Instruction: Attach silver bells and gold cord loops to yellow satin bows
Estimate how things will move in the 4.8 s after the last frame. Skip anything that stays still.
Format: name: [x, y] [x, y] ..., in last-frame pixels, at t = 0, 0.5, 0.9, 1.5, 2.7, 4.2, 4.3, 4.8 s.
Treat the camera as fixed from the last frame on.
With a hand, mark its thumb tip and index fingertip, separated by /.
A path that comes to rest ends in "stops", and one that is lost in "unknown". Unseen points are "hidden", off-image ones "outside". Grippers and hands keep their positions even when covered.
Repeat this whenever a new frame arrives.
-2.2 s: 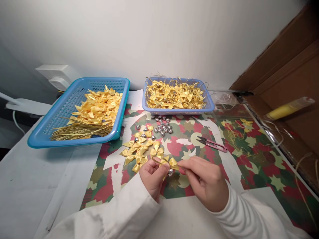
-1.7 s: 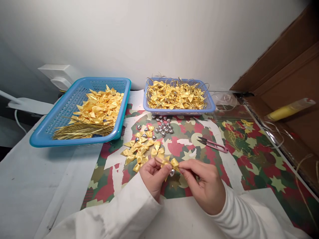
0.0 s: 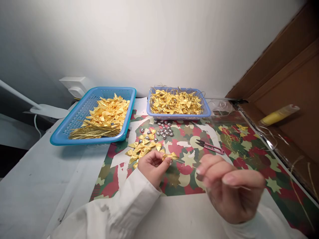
yellow satin bow with silver bell: [170, 157] [171, 157] [172, 158] [175, 157] [176, 161] [176, 161] [176, 161] [177, 163]
gold cord: [187, 165] [201, 162] [170, 170] [183, 165] [173, 161] [172, 161] [172, 162] [165, 159]
left hand: [173, 158]/[165, 163] [174, 158]/[166, 162] [170, 155]/[164, 154] [174, 162]/[172, 158] [172, 162]/[170, 165] stops
right hand: [240, 184]/[238, 184] [275, 175]/[281, 187] [181, 178]/[176, 177] [198, 165]/[195, 161] [181, 170]/[180, 176] stops

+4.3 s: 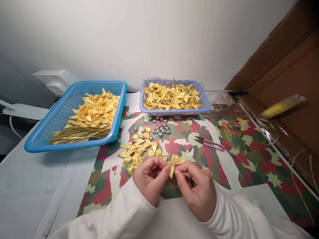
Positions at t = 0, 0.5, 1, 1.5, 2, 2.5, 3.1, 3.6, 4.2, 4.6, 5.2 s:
gold cord: [168, 164] [160, 162] [158, 164] [162, 167] [167, 166] [169, 164] [169, 164] [162, 166] [164, 159] [163, 159] [170, 166]

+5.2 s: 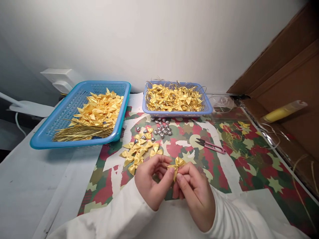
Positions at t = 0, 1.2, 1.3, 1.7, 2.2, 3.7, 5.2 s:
yellow satin bow with silver bell: [177, 166] [173, 165] [174, 164] [172, 167] [174, 164] [171, 167] [172, 171]
gold cord: [171, 167] [168, 167] [170, 172] [173, 186] [191, 163] [175, 155] [176, 158]
left hand: [172, 167]/[172, 168] [172, 166]/[169, 171] [171, 167]/[169, 172] [173, 170]/[172, 177] [169, 167]/[168, 172] [165, 139]/[168, 145] [172, 156]/[171, 172]
right hand: [178, 174]/[177, 182] [183, 168]/[180, 172] [191, 163]/[186, 161] [180, 166]/[174, 170] [229, 154]/[226, 157] [183, 149]/[182, 153] [181, 150]/[180, 153]

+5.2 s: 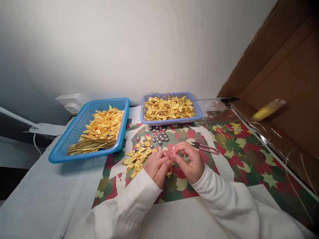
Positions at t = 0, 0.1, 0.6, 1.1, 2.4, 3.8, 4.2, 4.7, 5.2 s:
gold cord: [172, 161] [172, 161] [172, 160] [171, 156] [172, 163] [180, 168] [178, 167] [179, 166] [176, 164]
left hand: [168, 159]/[169, 174] [169, 160]/[168, 175] [169, 161]/[166, 176] [166, 158]/[163, 172] [168, 165]/[162, 179] [177, 172]/[178, 173] [172, 170]/[175, 170] [178, 168]/[183, 163] [177, 158]/[177, 161]
right hand: [175, 154]/[175, 156] [176, 154]/[175, 157] [177, 158]/[175, 162] [181, 154]/[178, 149] [174, 157]/[175, 159] [182, 154]/[182, 157] [183, 152]/[184, 155] [182, 156]/[182, 159] [179, 167]/[179, 162]

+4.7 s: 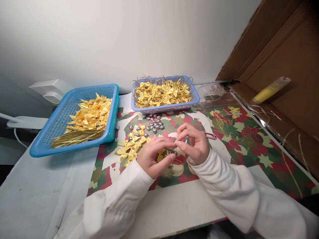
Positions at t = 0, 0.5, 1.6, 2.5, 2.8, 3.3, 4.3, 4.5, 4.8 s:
gold cord: [173, 153] [171, 151] [170, 160] hidden hidden hidden hidden hidden hidden
left hand: [173, 154]/[178, 150] [172, 145]/[172, 148] [161, 134]/[161, 137] [152, 133]/[153, 136] [152, 132]/[153, 135] [153, 132]/[153, 135] [150, 131]/[149, 134] stops
right hand: [177, 143]/[176, 145] [174, 154]/[174, 149] [175, 157]/[175, 161] [175, 158]/[174, 163] [178, 156]/[179, 160] [180, 156]/[180, 159] [175, 156]/[176, 157] stops

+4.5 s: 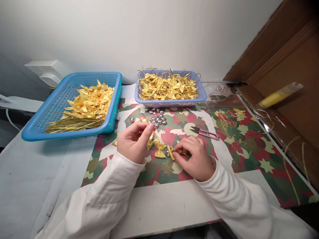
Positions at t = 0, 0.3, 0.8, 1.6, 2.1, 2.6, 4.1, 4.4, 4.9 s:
yellow satin bow with silver bell: [170, 153] [170, 153] [171, 153] [170, 156] [168, 155] [171, 155] [176, 158] [171, 154] [177, 155]
gold cord: hidden hidden hidden [172, 157] hidden hidden hidden hidden [182, 154]
left hand: [154, 125]/[154, 128] [153, 125]/[154, 129] [151, 124]/[150, 128] [154, 129]/[155, 130] [159, 133]/[159, 133] [151, 125]/[149, 128] [177, 147]/[181, 154] [173, 144]/[177, 151] [173, 148]/[179, 159]
right hand: [176, 152]/[177, 155] [176, 152]/[177, 156] [176, 153]/[177, 157] [173, 157]/[171, 151] [172, 156]/[171, 158] [176, 155]/[173, 156] [182, 141]/[179, 139] [181, 146]/[171, 143] [181, 143]/[176, 139]

